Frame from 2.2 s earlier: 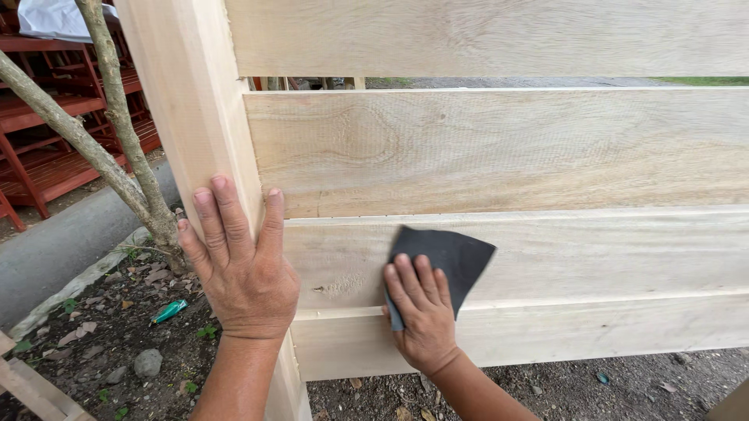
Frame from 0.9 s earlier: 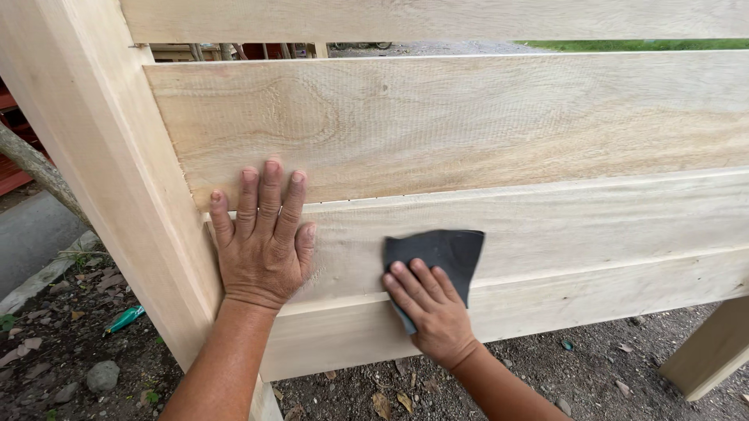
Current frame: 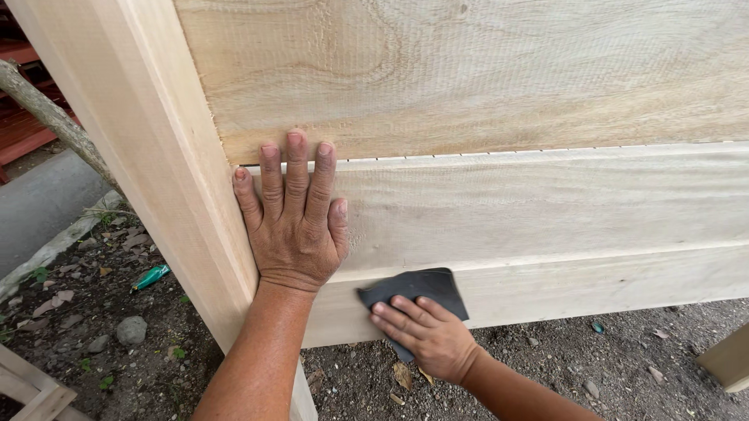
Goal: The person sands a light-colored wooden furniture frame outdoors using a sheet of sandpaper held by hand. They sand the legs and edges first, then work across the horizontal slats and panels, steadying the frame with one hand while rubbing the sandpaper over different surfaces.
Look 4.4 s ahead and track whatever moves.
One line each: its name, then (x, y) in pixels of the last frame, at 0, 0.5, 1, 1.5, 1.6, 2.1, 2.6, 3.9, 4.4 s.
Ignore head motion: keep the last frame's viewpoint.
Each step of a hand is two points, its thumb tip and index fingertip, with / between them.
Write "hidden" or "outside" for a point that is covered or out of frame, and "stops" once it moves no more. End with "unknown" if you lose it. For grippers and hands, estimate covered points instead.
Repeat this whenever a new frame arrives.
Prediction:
dark gray sandpaper sheet: (413, 302) (412, 322) (399, 333) (444, 333) (406, 336) (436, 333) (450, 316) (412, 268) (476, 264)
left hand: (340, 197)/(324, 145) (340, 214)/(322, 164) stops
right hand: (404, 343)/(377, 317) (413, 357)/(377, 340) (400, 369)/(364, 352) (437, 367)/(404, 349) (406, 373)/(374, 352) (432, 369)/(398, 349) (443, 356)/(410, 335) (421, 316)/(392, 283) (450, 296)/(449, 265)

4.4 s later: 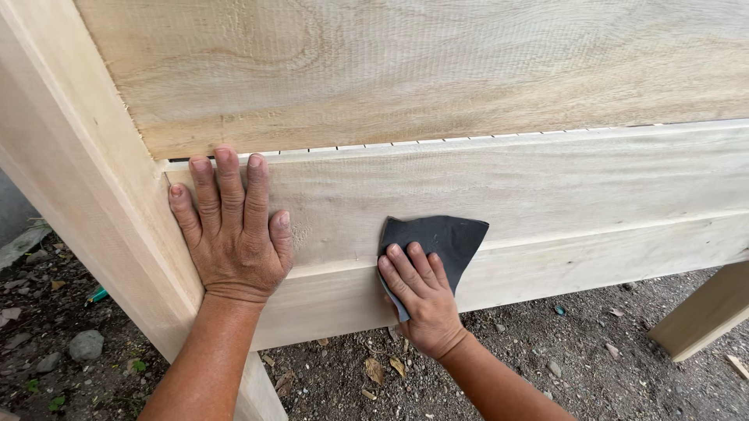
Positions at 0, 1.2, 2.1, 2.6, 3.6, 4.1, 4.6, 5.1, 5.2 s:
dark gray sandpaper sheet: (429, 254) (549, 263) (523, 278) (485, 277) (461, 260) (457, 265) (438, 244) (254, 192) (261, 217)
left hand: (282, 209)/(255, 156) (449, 226)/(483, 184) (449, 225)/(484, 184) (451, 225)/(483, 184) (439, 254)/(458, 208) (438, 252)/(455, 206) (377, 274)/(381, 224) (274, 270)/(242, 201) (270, 267)/(228, 198)
right hand: (407, 287)/(402, 256) (503, 285)/(513, 254) (493, 298)/(495, 269) (465, 301)/(459, 272) (431, 291)/(429, 259) (425, 300)/(420, 266) (394, 279)/(389, 242) (209, 261)/(196, 203) (215, 269)/(194, 214)

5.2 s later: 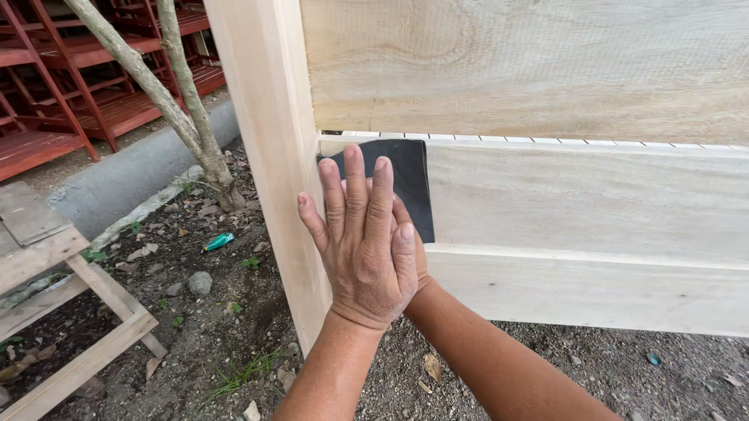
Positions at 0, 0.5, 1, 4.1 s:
dark gray sandpaper sheet: (386, 187) (378, 87) outside outside
left hand: (402, 222)/(379, 161) (374, 206)/(337, 136) (381, 161)/(338, 89) outside
right hand: (346, 222)/(336, 176) (314, 155)/(318, 95) outside outside

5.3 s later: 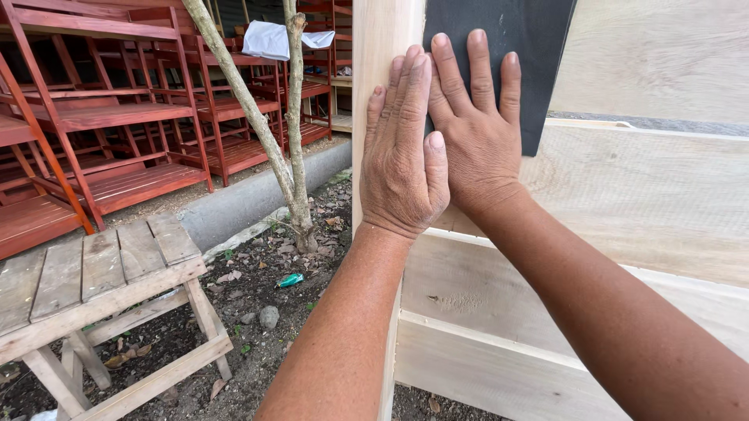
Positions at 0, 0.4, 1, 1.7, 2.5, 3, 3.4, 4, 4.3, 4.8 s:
dark gray sandpaper sheet: (491, 68) (499, 48) (504, 22) (474, 199) (453, 284) (449, 312) (480, 227) (471, 286) (462, 291) (455, 293)
left hand: (433, 130)/(416, 68) (433, 128)/(416, 69) (431, 131)/(415, 72) (439, 151)/(422, 94) (433, 159)/(427, 105) (435, 162)/(428, 101) (435, 161)/(430, 103) (435, 167)/(434, 107) (435, 168)/(437, 110) (419, 193)/(430, 145)
right hand: (422, 103)/(432, 41) (425, 80)/(440, 15) (437, 43)/(449, 21) (422, 243)/(417, 198) (426, 319)/(411, 279) (426, 336)/(406, 295) (402, 257)/(410, 220) (441, 327)/(426, 295) (423, 327)/(418, 295) (403, 275)/(406, 258)

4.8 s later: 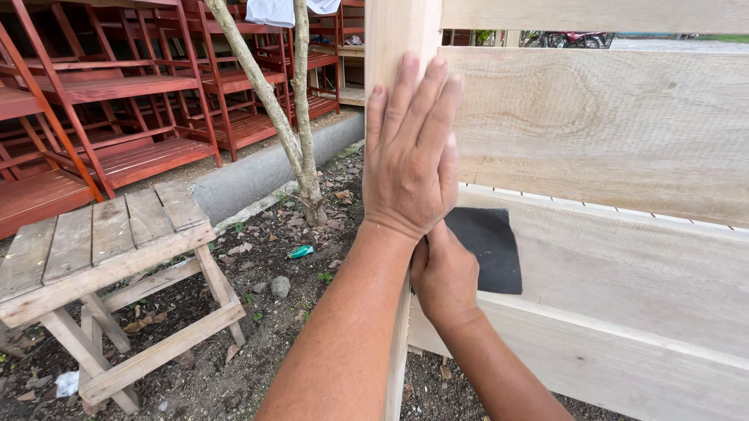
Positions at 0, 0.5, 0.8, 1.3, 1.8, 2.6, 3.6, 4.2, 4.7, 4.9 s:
dark gray sandpaper sheet: (476, 250) (471, 247) (478, 251) (465, 317) (459, 280) (462, 316) (454, 326) (447, 351) (447, 373) (453, 329)
left hand: (441, 134)/(456, 75) (424, 168)/(450, 124) (422, 167)/(447, 127) (424, 164)/(446, 131) (422, 163)/(445, 135) (424, 168)/(444, 146) (425, 195)/(439, 178) (423, 215)/(434, 201) (421, 250)/(431, 236) (421, 254)/(430, 238)
right hand: (420, 232)/(423, 214) (420, 221)/(427, 216) (439, 217)/(439, 210) (425, 269)/(423, 264) (423, 242)/(422, 237) (425, 272)/(421, 266) (422, 291)/(424, 289) (419, 322)/(420, 322) (415, 339)/(415, 338) (421, 309)/(424, 306)

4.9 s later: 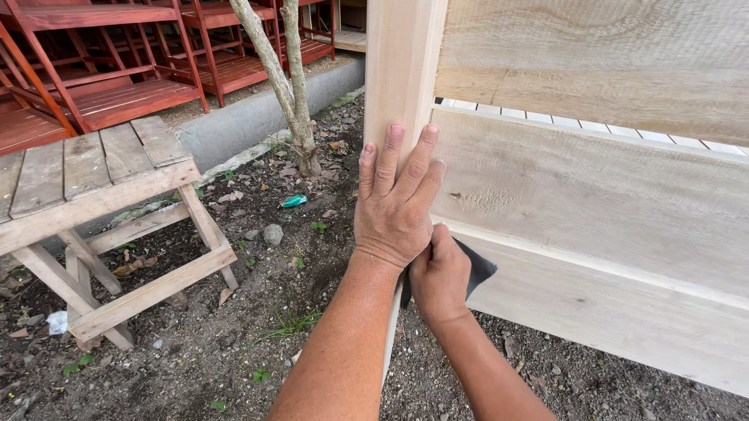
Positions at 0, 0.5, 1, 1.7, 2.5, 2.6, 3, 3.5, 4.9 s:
dark gray sandpaper sheet: (453, 270) (446, 289) (443, 308) (448, 279) (450, 267) (440, 289) (408, 342) (426, 314) (458, 275)
left hand: (425, 187)/(435, 170) (427, 186)/(436, 168) (425, 185)/(437, 170) (412, 185)/(430, 137) (410, 186)/(431, 137) (410, 183)/(432, 136) (408, 183)/(432, 138) (410, 182)/(432, 138) (454, 205)/(457, 202)
right hand: (420, 249)/(424, 247) (418, 265)/(420, 262) (413, 276)/(414, 275) (419, 254)/(421, 253) (420, 244)/(422, 242) (412, 267)/(413, 266) (409, 302)/(412, 301) (385, 306)/(403, 287) (446, 284)/(439, 257)

